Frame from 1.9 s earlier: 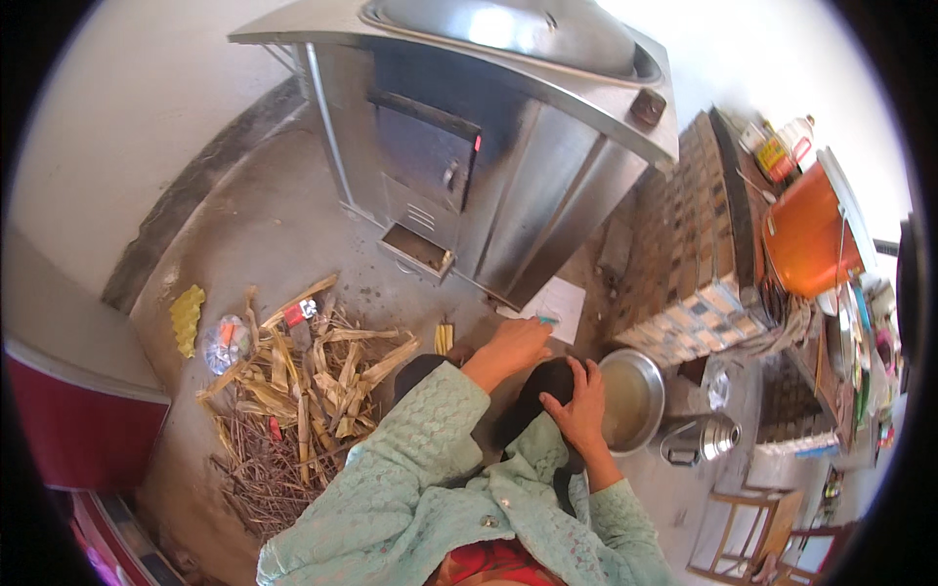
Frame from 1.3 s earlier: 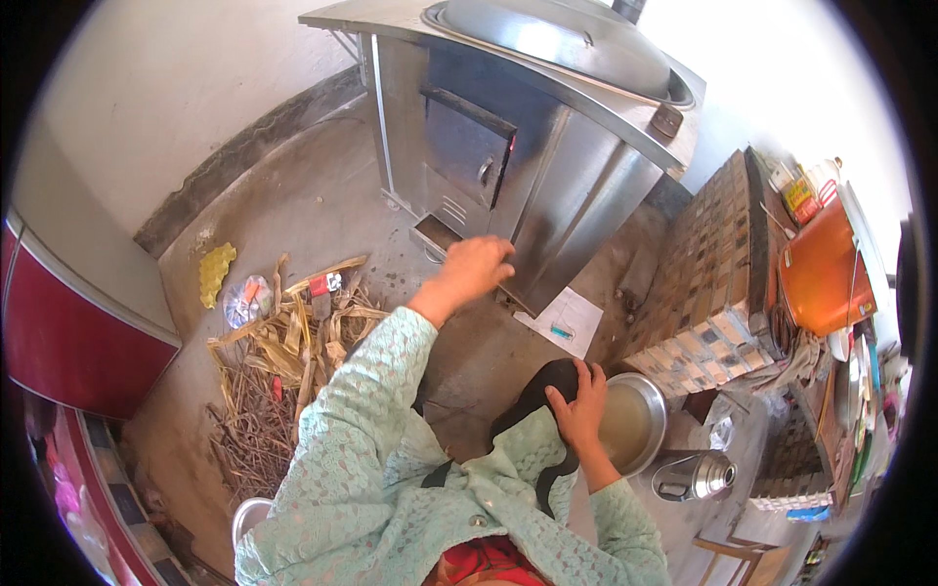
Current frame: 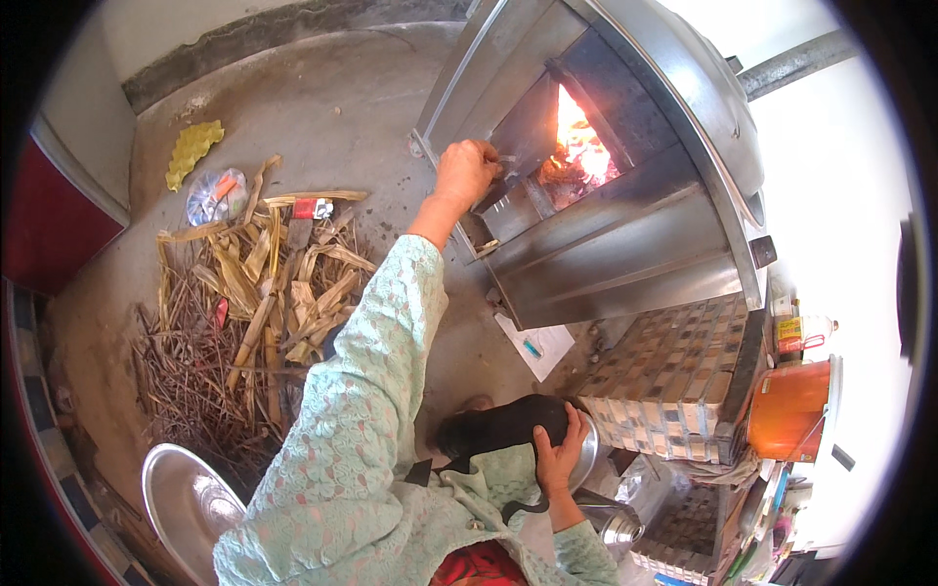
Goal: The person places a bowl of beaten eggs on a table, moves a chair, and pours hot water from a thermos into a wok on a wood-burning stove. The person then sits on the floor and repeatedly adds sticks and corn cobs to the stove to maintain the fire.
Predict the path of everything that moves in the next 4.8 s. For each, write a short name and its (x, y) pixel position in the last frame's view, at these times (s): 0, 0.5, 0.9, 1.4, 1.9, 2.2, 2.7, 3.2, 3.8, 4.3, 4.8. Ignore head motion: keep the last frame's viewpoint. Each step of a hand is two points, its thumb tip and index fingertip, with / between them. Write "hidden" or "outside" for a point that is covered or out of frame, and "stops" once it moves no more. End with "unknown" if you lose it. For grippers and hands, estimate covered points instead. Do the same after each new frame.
metal stove firebox door: (523, 129) (534, 139) (545, 142) (551, 146) (551, 146) (551, 146) (551, 146) (551, 146) (551, 146) (556, 152) (558, 134)
long fire shovel with wooden handle: (281, 300) (281, 300) (281, 300) (281, 300) (286, 342) (286, 332) (266, 337) (256, 363) (362, 323) (390, 295) (392, 290)
left hand: (498, 171)/(496, 161) (506, 178)/(503, 166) (543, 230)/(556, 214) (336, 297)/(329, 291) (297, 428)/(290, 424) (293, 420)/(293, 421) (268, 408)/(256, 402) (256, 453)/(247, 458) (282, 437)/(274, 433) (305, 438)/(299, 434) (318, 439)/(312, 437)

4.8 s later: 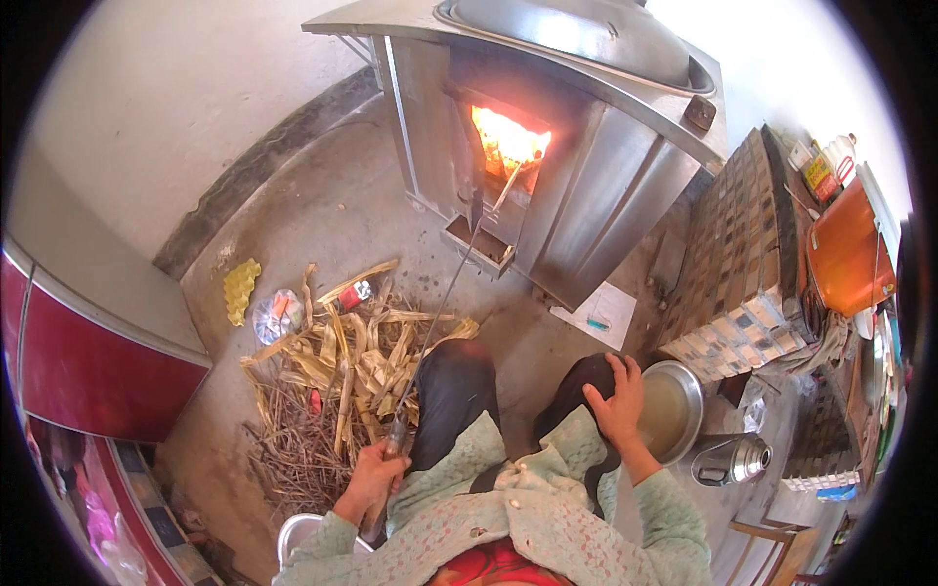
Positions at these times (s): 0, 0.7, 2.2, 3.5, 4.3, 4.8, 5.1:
metal stove firebox door: (462, 146) (445, 170) stops
long fire shovel with wooden handle: (434, 325) (432, 307) (446, 271) (458, 247) (440, 317) (469, 271) (471, 263)
left hand: (408, 462)/(403, 462) (428, 403)/(422, 407) (448, 348)/(438, 356) (466, 300)/(457, 306) (430, 398)/(424, 402) (469, 328)/(461, 335) (465, 331)/(459, 337)

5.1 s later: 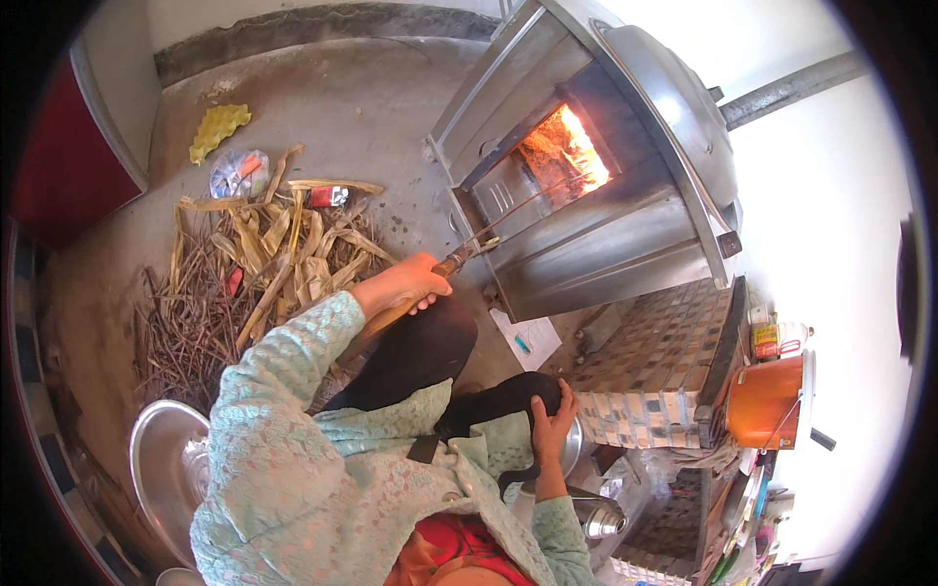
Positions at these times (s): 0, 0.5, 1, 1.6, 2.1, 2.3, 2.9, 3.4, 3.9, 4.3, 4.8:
long fire shovel with wooden handle: (484, 233) (375, 298) (323, 318) (316, 310) stops
handful of dry sticks: hidden hidden hidden hidden hidden hidden hidden (169, 253) (223, 301) (201, 336) (244, 327)
left hand: (448, 290)/(438, 292) (318, 361)/(312, 346) (308, 372)/(299, 362) (216, 332)/(204, 335) (233, 321)/(210, 301) (229, 318)/(221, 314) (195, 326)/(192, 321) (162, 222)/(159, 217) (227, 332)/(221, 315) (208, 354)/(204, 348) (255, 352)/(246, 350)
right hand: (535, 399)/(561, 383) (543, 401)/(566, 381) (549, 393)/(571, 376) (553, 394)/(574, 377) (565, 408)/(587, 392) (560, 414)/(585, 396) (537, 394)/(565, 372) (546, 390)/(568, 370) stops

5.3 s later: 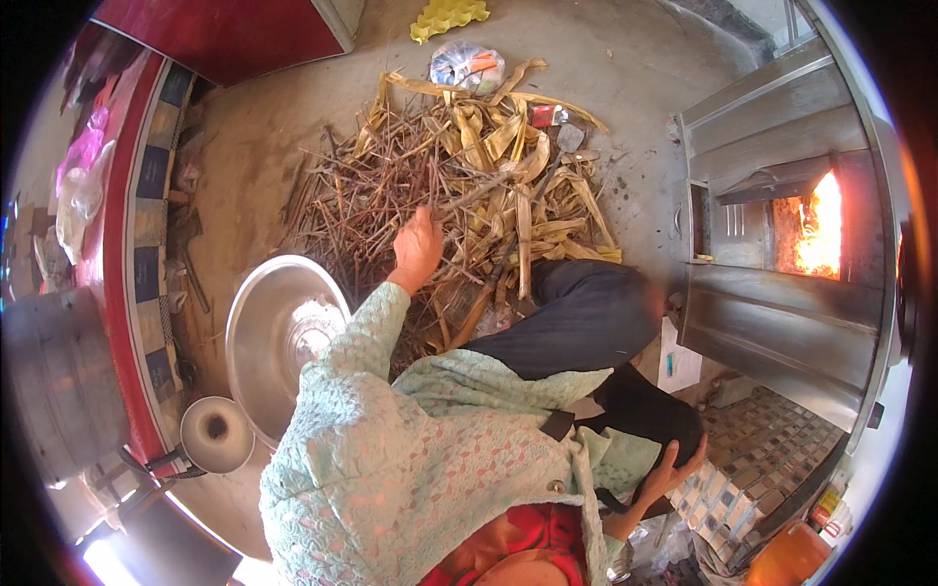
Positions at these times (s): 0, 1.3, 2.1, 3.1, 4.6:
handful of dry sticks: (454, 199) (471, 206) (544, 178) (757, 264) hidden
left hand: (441, 228)/(429, 216) (464, 233)/(457, 229) (508, 208)/(508, 185) (728, 288)/(728, 281) (438, 225)/(434, 219)
right hand: (679, 441)/(706, 434) (675, 440)/(702, 432) (672, 436)/(699, 430) (662, 438)/(691, 414) (673, 446)/(695, 428)

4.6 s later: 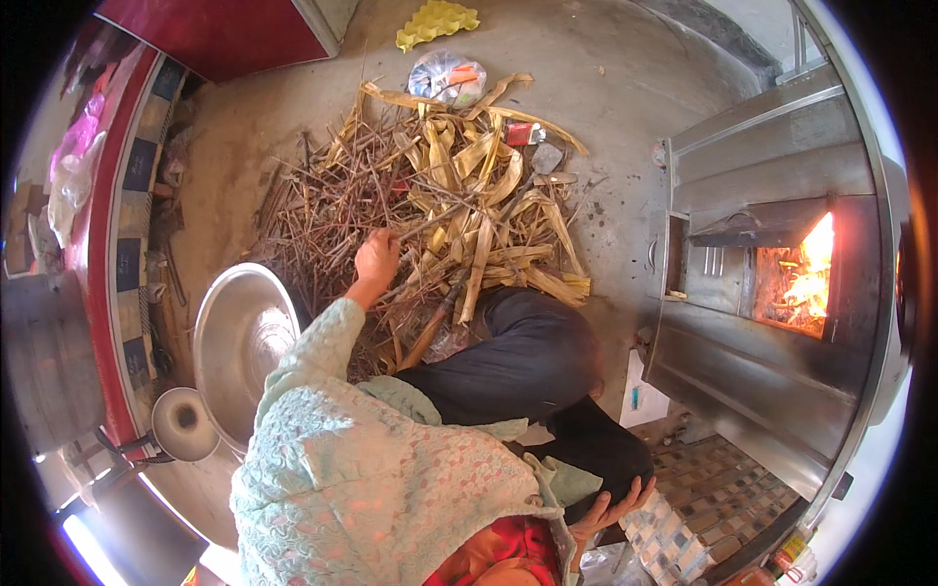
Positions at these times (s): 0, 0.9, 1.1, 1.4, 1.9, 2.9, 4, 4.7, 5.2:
handful of dry sticks: (421, 226) (320, 183) (261, 182) (286, 158) (289, 187) (570, 275) (778, 274) hidden hidden
left hand: (398, 242)/(395, 235) (325, 212)/(321, 218) (272, 209)/(272, 217) (298, 180)/(296, 180) (295, 201)/(293, 207) (508, 307)/(525, 301) (770, 275)/(771, 273) (561, 254)/(570, 248) (346, 248)/(343, 241)
right hand: (612, 494)/(640, 477) (618, 491)/(649, 475) (635, 491)/(657, 478) (639, 479)/(650, 468) (636, 490)/(635, 474) (625, 502)/(635, 485) (610, 496)/(624, 482) (628, 498)/(637, 482) (616, 499)/(648, 487)

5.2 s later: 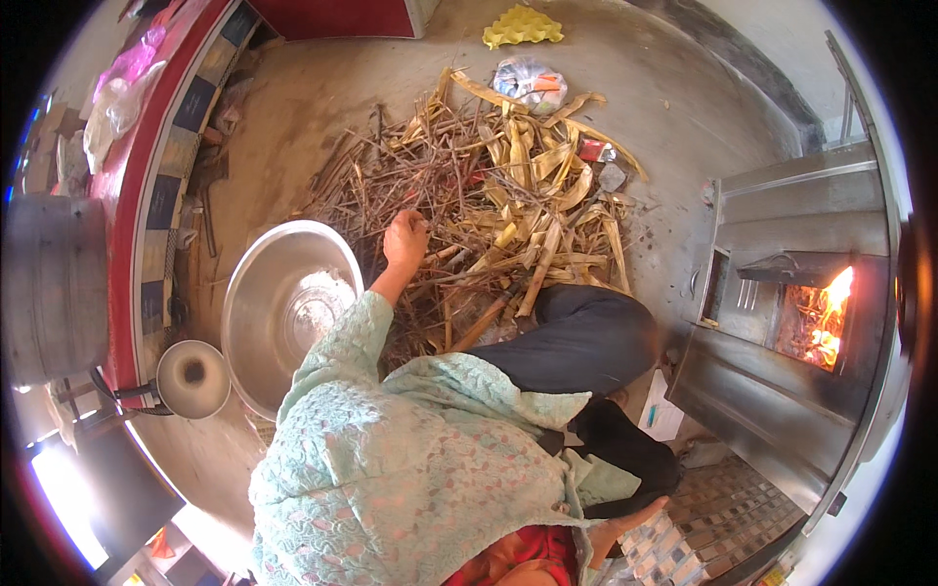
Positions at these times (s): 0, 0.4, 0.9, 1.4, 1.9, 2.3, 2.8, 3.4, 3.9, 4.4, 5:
handful of dry sticks: (415, 208) (362, 171) (364, 155) (367, 159) (374, 161) (376, 149) (368, 136) (497, 182) (662, 289) (768, 347) (806, 316)
left hand: (419, 224)/(416, 216) (382, 182)/(375, 178) (384, 165)/(379, 163) (388, 176)/(380, 175) (391, 182)/(389, 183) (395, 174)/(390, 178) (369, 155)/(380, 167) (476, 248)/(472, 265) (589, 319)/(567, 330) (723, 361)/(702, 364) (792, 341)/(794, 331)
right hand: (639, 501)/(667, 494) (650, 490)/(672, 487) (659, 449)/(675, 447) (658, 430)/(669, 429) (659, 429)/(666, 426) (659, 432)/(662, 428) (662, 454)/(659, 445) (642, 518)/(639, 501) (626, 528)/(626, 507) (625, 527)/(625, 503) unknown

